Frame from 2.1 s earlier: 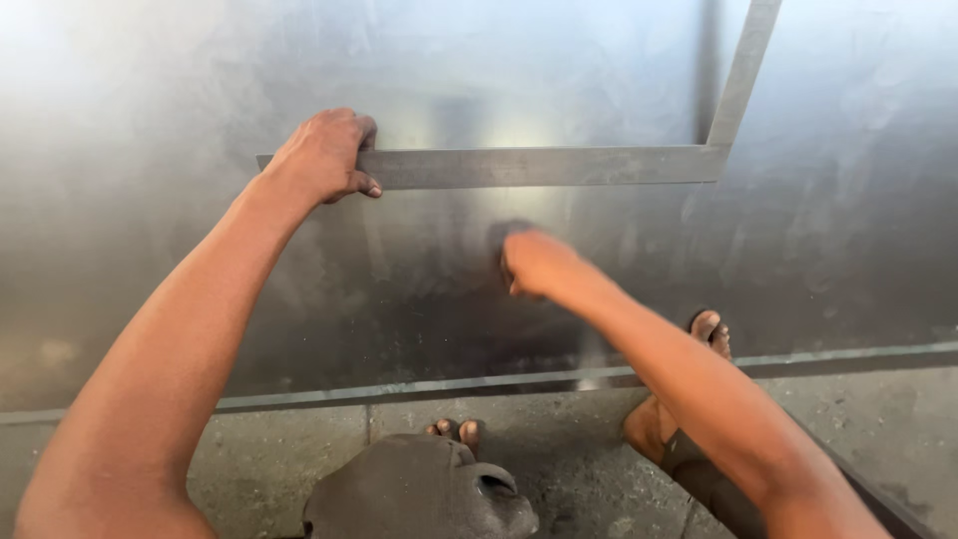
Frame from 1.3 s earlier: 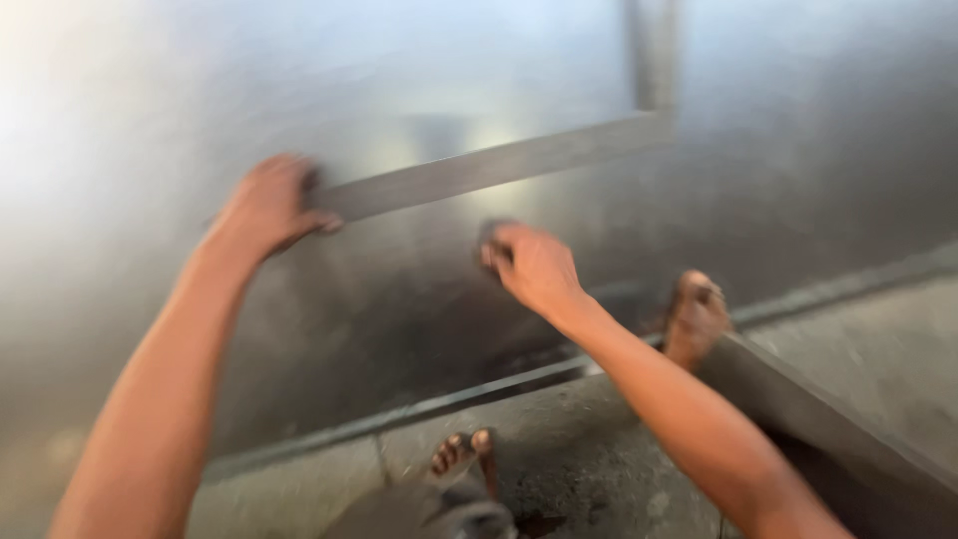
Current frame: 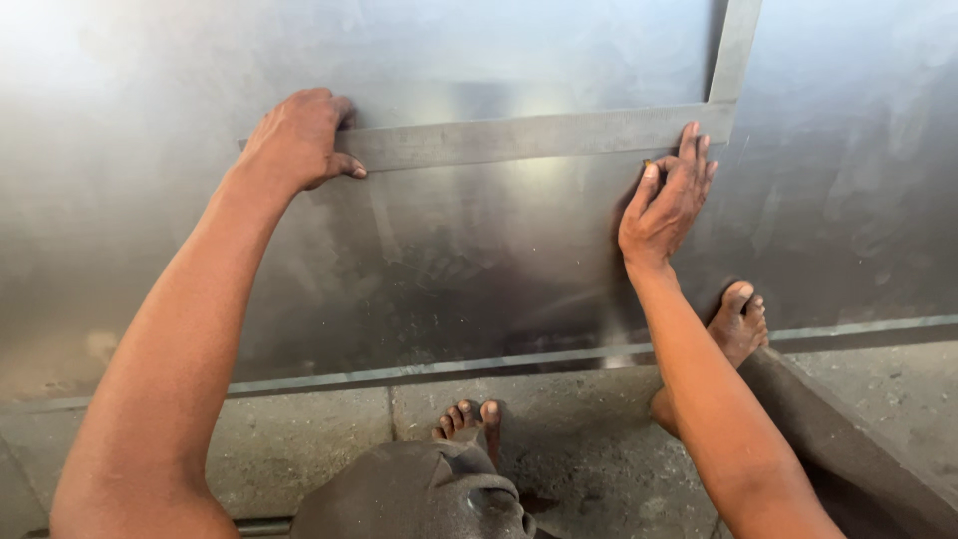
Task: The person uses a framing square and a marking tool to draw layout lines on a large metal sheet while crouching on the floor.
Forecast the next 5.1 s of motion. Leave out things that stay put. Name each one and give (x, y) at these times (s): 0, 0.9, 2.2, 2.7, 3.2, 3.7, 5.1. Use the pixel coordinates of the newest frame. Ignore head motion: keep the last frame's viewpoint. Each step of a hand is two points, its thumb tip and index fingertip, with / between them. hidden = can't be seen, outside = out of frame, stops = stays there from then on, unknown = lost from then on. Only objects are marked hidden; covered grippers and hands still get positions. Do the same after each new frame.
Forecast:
steel L-shaped framing square: (557, 136) (390, 100) (364, 95) (314, 171) (355, 157) (365, 151) (375, 149)
small yellow marking tool: (651, 165) hidden hidden hidden (422, 171) (435, 171) (337, 201)
left hand: (361, 178)/(341, 132) (169, 97)/(154, 118) (167, 99)/(131, 78) (79, 209)/(43, 162) (121, 199)/(86, 152) (146, 192)/(115, 142) (183, 189)/(158, 140)
right hand: (653, 166)/(659, 160) (479, 94)/(485, 90) (462, 113)/(499, 83) (371, 195)/(384, 183) (424, 178)/(458, 144) (438, 177)/(448, 170) (323, 220)/(329, 208)

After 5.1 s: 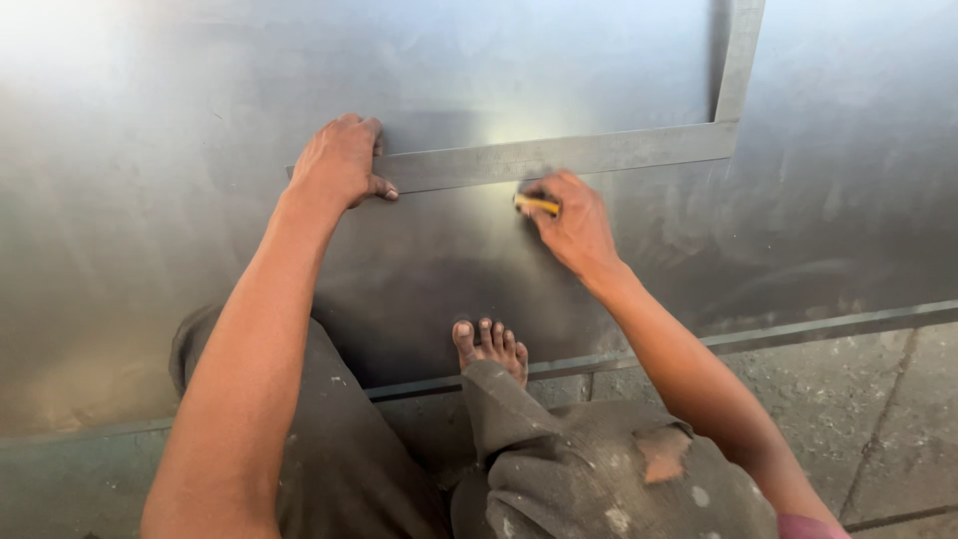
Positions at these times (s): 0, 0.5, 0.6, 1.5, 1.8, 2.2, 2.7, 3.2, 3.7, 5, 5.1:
steel L-shaped framing square: (578, 154) (577, 160) (577, 161) (594, 164) (592, 164) (591, 164) (571, 167) (533, 170) (518, 167) stops
small yellow marking tool: (537, 204) (512, 193) (523, 211) (511, 199) (526, 271) (526, 206) (555, 208) (594, 194) hidden (292, 218) (289, 220)
left hand: (392, 196)/(372, 151) (393, 206)/(373, 159) (395, 208)/(375, 161) (408, 210)/(391, 162) (411, 207)/(394, 160) (409, 208)/(388, 163) (380, 209)/(356, 163) (321, 214)/(295, 171) (325, 209)/(303, 154) (382, 195)/(386, 158) (383, 196)/(387, 160)
right hand: (523, 221)/(528, 210) (521, 198)/(523, 192) (529, 241)/(531, 236) (519, 203)/(520, 201) (527, 274)/(530, 266) (513, 210)/(515, 199) (555, 224)/(555, 217) (600, 196)/(597, 199) (611, 202)/(612, 202) (297, 224)/(286, 213) (296, 226)/(287, 216)

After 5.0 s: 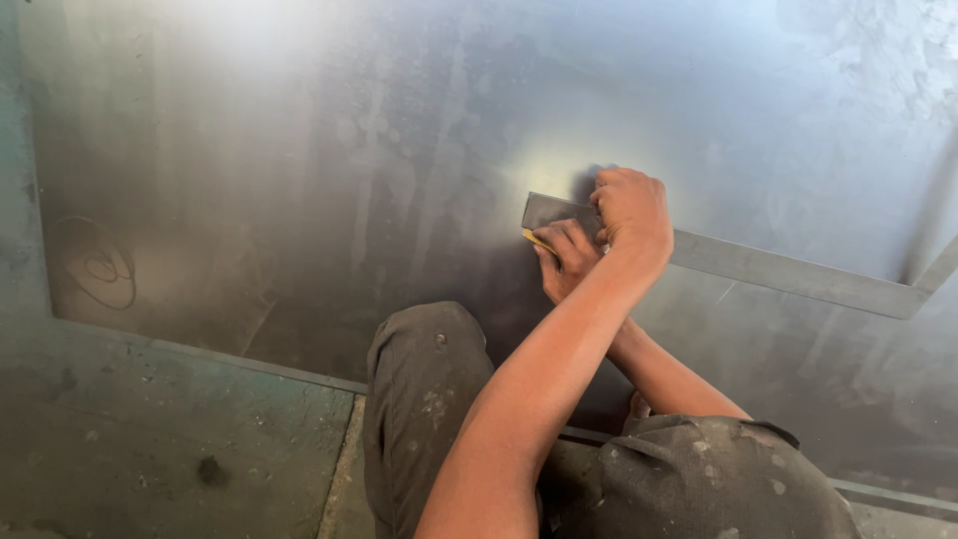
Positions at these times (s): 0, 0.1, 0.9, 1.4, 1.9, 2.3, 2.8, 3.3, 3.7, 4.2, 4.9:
steel L-shaped framing square: (763, 268) (762, 270) (761, 269) (772, 276) (492, 223) (482, 216) (483, 205) stops
small yellow marking tool: (536, 240) (533, 240) (533, 240) (540, 262) (548, 284) (547, 289) (569, 259) (560, 253) (536, 327) (559, 254) (586, 264)
left hand: (599, 241)/(615, 211) (599, 243)/(615, 212) (598, 241)/(614, 211) (626, 232)/(625, 225) (307, 188)/(295, 145) (296, 188)/(281, 142) (298, 181)/(276, 130) (295, 183)/(269, 132) (298, 182)/(272, 133) (293, 181)/(268, 131) (292, 184)/(266, 139)
right hand: (537, 246)/(535, 234) (536, 247)/(535, 236) (537, 250)/(535, 236) (571, 347)/(567, 340) (559, 301)/(554, 278) (541, 293)/(549, 276) (558, 257)/(567, 245) (554, 257)/(557, 247) (534, 336)/(534, 329) (553, 254)/(557, 250) (573, 257)/(581, 248)

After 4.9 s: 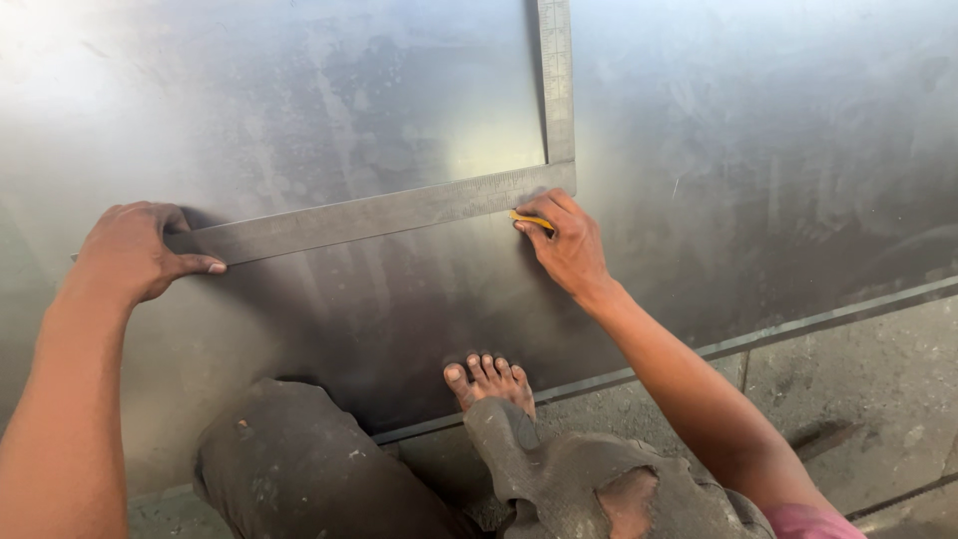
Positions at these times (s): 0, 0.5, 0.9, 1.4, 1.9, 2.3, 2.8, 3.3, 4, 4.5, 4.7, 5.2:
steel L-shaped framing square: (412, 210) (409, 207) (414, 203) (424, 191) (428, 175) (426, 169) (407, 190) stops
small yellow marking tool: (533, 220) (529, 258) (528, 217) (516, 281) (474, 215) (475, 207) (481, 223) (466, 217) (469, 221) (478, 274) (468, 221) (474, 283)
left hand: (220, 274)/(172, 243) (220, 271)/(176, 233) (222, 266)/(177, 228) (228, 252)/(194, 210) (221, 241)/(185, 198) (222, 233)/(181, 201) (220, 258)/(174, 225) (216, 261)/(172, 235) (218, 260)/(169, 230) (217, 255)/(173, 215) (218, 259)/(175, 225) (215, 262)/(179, 217)
right hand: (518, 220)/(521, 208) (527, 268)/(528, 263) (513, 217)/(518, 207) (522, 296)/(519, 291) (463, 219)/(461, 203) (465, 215)/(463, 199) (469, 225)/(472, 212) (467, 217)/(470, 214) (455, 221)/(458, 209) (477, 295)/(477, 285) (457, 225)/(458, 211) (475, 299)/(472, 291)

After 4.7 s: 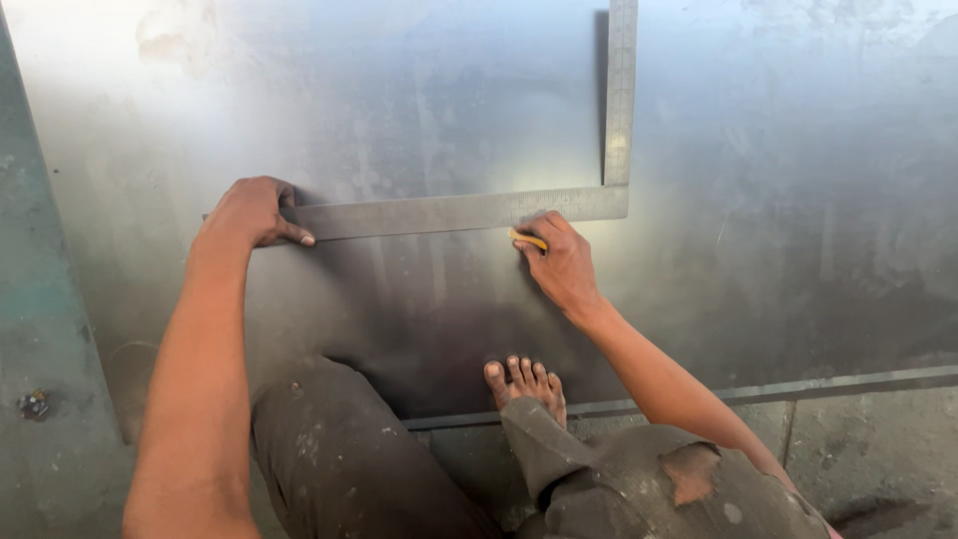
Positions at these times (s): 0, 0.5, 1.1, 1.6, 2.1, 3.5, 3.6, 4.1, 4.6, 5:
steel L-shaped framing square: (479, 211) (477, 211) (477, 211) (490, 195) (491, 190) (479, 207) stops
small yellow marking tool: (530, 240) (525, 300) (510, 234) (509, 219) (521, 231) (518, 249) (513, 239) (501, 230) (509, 234) (517, 236)
left hand: (310, 248)/(281, 215) (307, 250)/(285, 209) (305, 245)/(285, 209) (311, 228)/(299, 189) (322, 226)/(307, 184) (312, 241)/(291, 209) (312, 241)/(288, 213) (313, 241)/(291, 208) (315, 239)/(285, 212) (315, 241)/(294, 204)
right hand: (519, 242)/(522, 230) (524, 316)/(522, 309) (513, 240)/(514, 233) (513, 217)/(514, 214) (514, 230)/(516, 220) (509, 251)/(510, 238) (504, 243)/(506, 232) (509, 233)/(507, 230) (514, 236)/(518, 237) (508, 237)/(509, 228)

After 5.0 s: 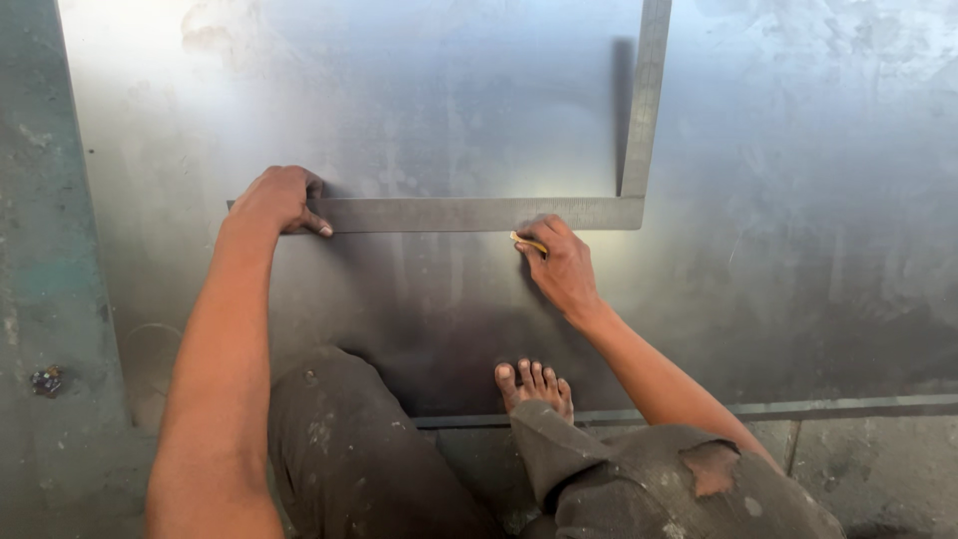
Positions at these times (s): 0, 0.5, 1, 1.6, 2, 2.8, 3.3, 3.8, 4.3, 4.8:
small yellow marking tool: (530, 244) (518, 306) (503, 239) (514, 241) (508, 313) (493, 287) (482, 236) (500, 239) (488, 238) (496, 241)
right hand: (521, 245)/(522, 236) (521, 323)/(518, 318) (504, 242)/(506, 235) (507, 245)/(511, 237) (512, 318)/(503, 313) (495, 309)/(491, 301) (485, 237)/(487, 235) (489, 238)/(490, 228) (491, 243)/(491, 237) (499, 242)/(499, 243)

